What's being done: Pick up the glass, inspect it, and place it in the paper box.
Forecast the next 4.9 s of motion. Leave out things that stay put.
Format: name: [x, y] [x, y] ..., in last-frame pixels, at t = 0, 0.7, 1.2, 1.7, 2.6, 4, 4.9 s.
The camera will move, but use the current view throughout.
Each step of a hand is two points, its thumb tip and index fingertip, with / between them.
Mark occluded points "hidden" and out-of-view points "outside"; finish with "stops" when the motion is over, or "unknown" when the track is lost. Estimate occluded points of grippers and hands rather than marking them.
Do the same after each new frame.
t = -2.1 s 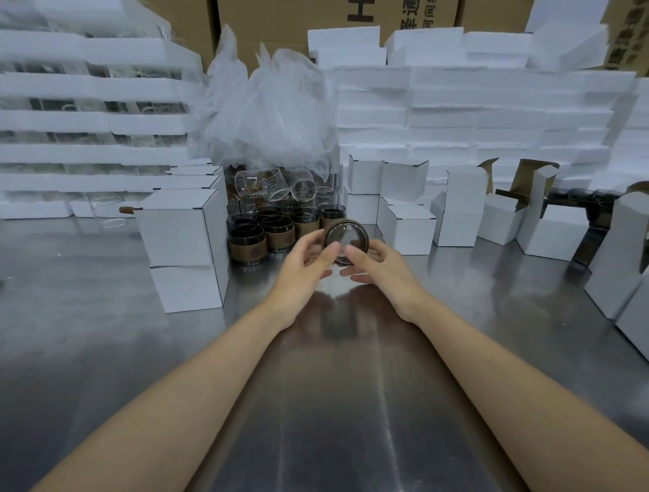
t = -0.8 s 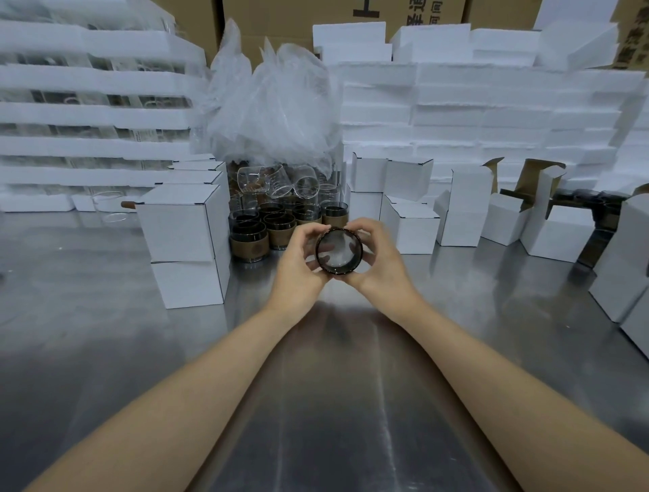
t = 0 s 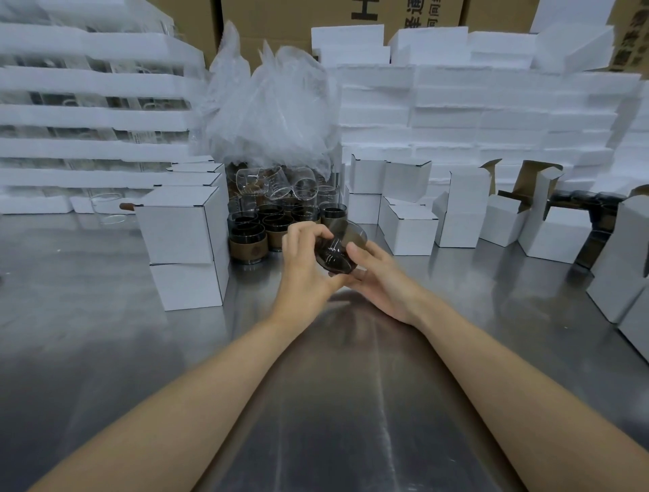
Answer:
smoked glass with brown sleeve: [340, 246] [333, 242] [344, 238] [323, 244] [349, 235] [323, 262] [314, 253]
left hand: [351, 270]/[332, 237] [344, 264]/[328, 211] [347, 262]/[325, 218] [336, 268]/[312, 221] [348, 265]/[332, 228] [349, 276]/[312, 227] [314, 241]/[302, 218]
right hand: [345, 247]/[333, 243] [341, 244]/[342, 236] [359, 242]/[332, 236] [318, 265]/[338, 222] [356, 236]/[345, 232] [447, 226]/[484, 210] [472, 228]/[481, 207]

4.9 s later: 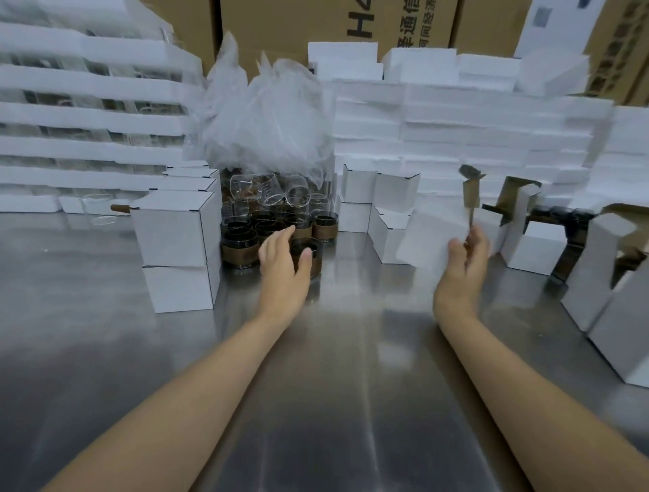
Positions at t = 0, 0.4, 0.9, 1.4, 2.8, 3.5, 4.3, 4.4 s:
smoked glass with brown sleeve: [306, 259] [307, 256] [307, 256] [307, 256] [292, 240] [323, 233] [327, 247] [328, 247]
small white paper box: [436, 235] [345, 276] [355, 271] [354, 270] [357, 266] [338, 278] [334, 285] [334, 286]
left hand: [306, 248]/[294, 225] [357, 280]/[333, 229] [348, 273]/[325, 239] [344, 277]/[325, 260] [325, 249]/[275, 227] [346, 249]/[308, 203] [344, 255]/[321, 237] [344, 257]/[322, 241]
right hand: [456, 239]/[465, 219] [372, 244]/[364, 233] [382, 250]/[391, 234] [353, 277]/[367, 229] [348, 275]/[380, 225] [326, 290]/[357, 227] [322, 295]/[346, 229] [323, 295]/[345, 229]

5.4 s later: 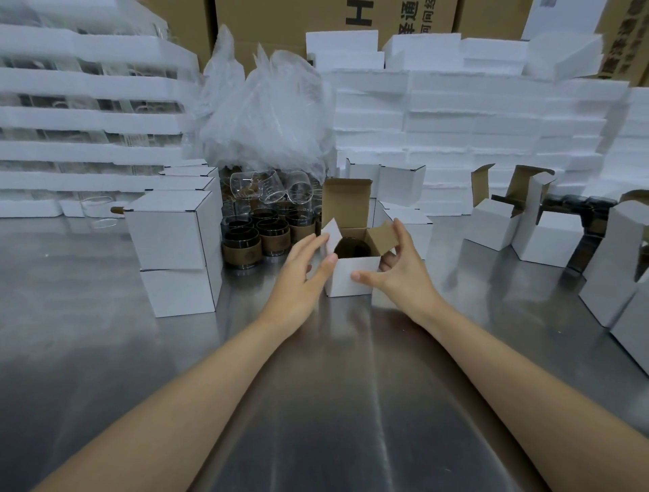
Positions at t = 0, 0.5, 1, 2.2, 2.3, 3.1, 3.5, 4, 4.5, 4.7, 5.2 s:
small white paper box: [352, 265] [348, 274] [350, 277] [348, 271] [350, 270] [337, 260] [346, 237] [361, 215] stops
smoked glass with brown sleeve: [327, 222] [327, 222] [327, 222] [327, 222] [327, 222] [327, 222] [327, 222] [327, 222] [322, 221] [324, 223] [336, 263]
left hand: [334, 253]/[332, 232] [337, 255]/[333, 248] [340, 257]/[345, 243] [331, 250]/[342, 242] [339, 254]/[341, 240] [317, 258]/[323, 232] [298, 277]/[312, 242] [300, 278]/[324, 263] [301, 277]/[323, 265] [302, 275]/[324, 264] [335, 292]/[325, 250]
right hand: [349, 275]/[390, 218] [359, 252]/[344, 250] [367, 250]/[360, 223] [366, 248]/[353, 241] [366, 248]/[355, 240] [354, 281]/[332, 262] [334, 270]/[324, 232] [359, 248]/[365, 248] [339, 240]/[327, 203] [336, 231]/[334, 217] [341, 272]/[339, 255]

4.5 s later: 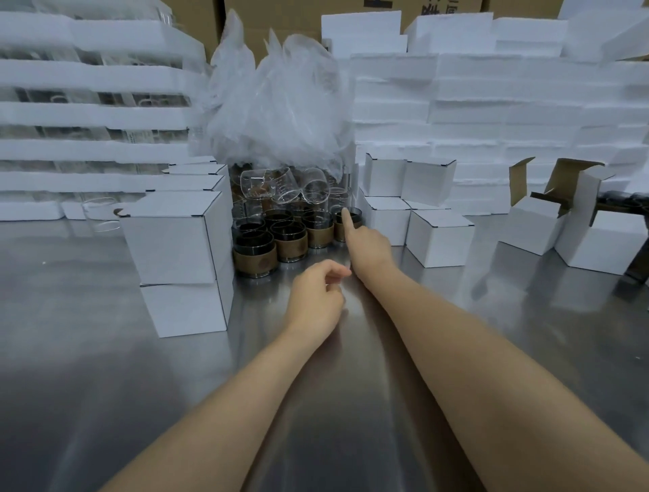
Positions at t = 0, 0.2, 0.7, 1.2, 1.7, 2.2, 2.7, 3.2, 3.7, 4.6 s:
smoked glass with brown sleeve: [346, 224] [346, 226] [366, 274] [378, 278] [360, 268] [366, 264] [372, 263] [386, 251] [386, 242] [370, 245]
left hand: [322, 288]/[348, 274] [324, 286]/[348, 273] [363, 306]/[349, 257] [378, 301]/[349, 254] [354, 268]/[348, 253] [340, 256]/[365, 250] [374, 271]/[384, 280] [389, 283]/[382, 250] [381, 286]/[371, 226] [373, 261]/[357, 213]
right hand: [361, 243]/[347, 203] [357, 233]/[355, 218] [369, 283]/[366, 262] [408, 291]/[401, 260] [348, 295]/[378, 250] [350, 294]/[383, 239] [362, 290]/[377, 230] [369, 283]/[401, 228] [389, 265]/[375, 240] [396, 237]/[358, 261]

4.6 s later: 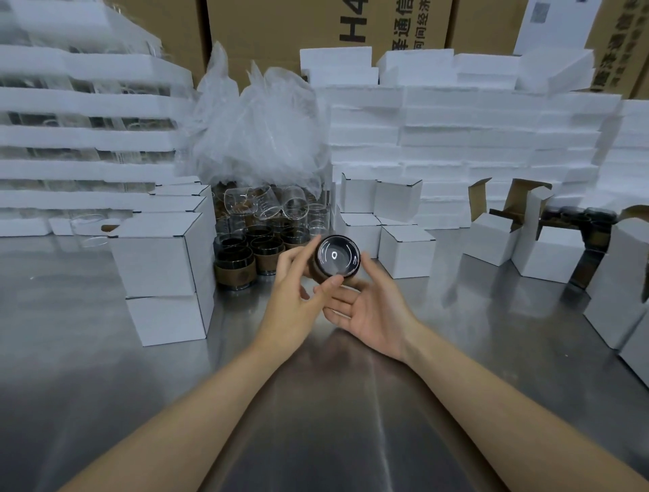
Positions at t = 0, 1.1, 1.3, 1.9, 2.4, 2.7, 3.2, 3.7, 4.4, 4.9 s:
smoked glass with brown sleeve: [336, 260] [335, 262] [335, 271] [329, 271] [329, 272] [328, 272] [326, 270] [318, 264] [309, 252] [368, 268]
small white paper box: [548, 249] [548, 249] [548, 249] [548, 249] [548, 249] [546, 244] [538, 241] [475, 261] [341, 264] [341, 264]
left hand: [337, 274]/[322, 232] [343, 286]/[330, 251] [341, 278]/[331, 258] [325, 269]/[331, 270] [322, 268]/[329, 271] [323, 267]/[328, 270] [324, 268]/[326, 264] [322, 267]/[313, 260] [312, 255]/[314, 249] [331, 280]/[322, 249]
right hand: [358, 252]/[327, 274] [358, 287]/[346, 240] [368, 286]/[352, 251] [381, 269]/[369, 248] [518, 254]/[579, 237] [514, 249]/[592, 241] [511, 238]/[594, 228] [432, 260]/[508, 249] [341, 285]/[352, 249] [355, 287]/[372, 256]

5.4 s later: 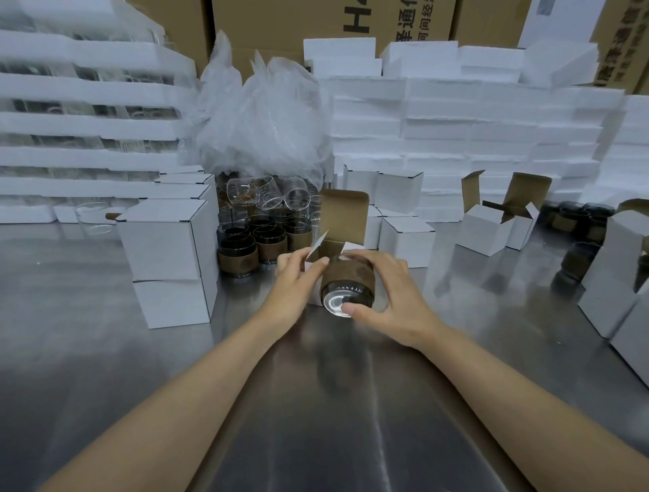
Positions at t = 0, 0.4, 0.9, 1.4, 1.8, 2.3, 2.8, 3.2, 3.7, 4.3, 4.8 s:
smoked glass with brown sleeve: [348, 286] [372, 234] [369, 235] [355, 254] [345, 270] hidden hidden hidden hidden hidden hidden
small white paper box: [333, 262] [340, 286] [343, 289] [345, 291] [343, 289] [347, 286] [348, 286] [346, 284] [342, 282] [369, 247] [363, 240]
left hand: [324, 255]/[318, 246] [330, 264]/[317, 256] [328, 257]/[324, 241] [328, 263]/[325, 240] [331, 258]/[322, 240] [332, 258]/[338, 264] [328, 257]/[320, 233] [333, 259]/[334, 247] [326, 261]/[334, 253] [319, 290]/[335, 264] [311, 288]/[337, 278]
right hand: [341, 300]/[344, 256] [348, 258]/[382, 221] [354, 260]/[370, 214] [359, 250]/[359, 242] [358, 267]/[348, 277] [368, 255]/[379, 224] [369, 256]/[364, 233] [362, 263]/[348, 247] [351, 283]/[343, 264] [344, 286]/[332, 263] [365, 269]/[361, 259]

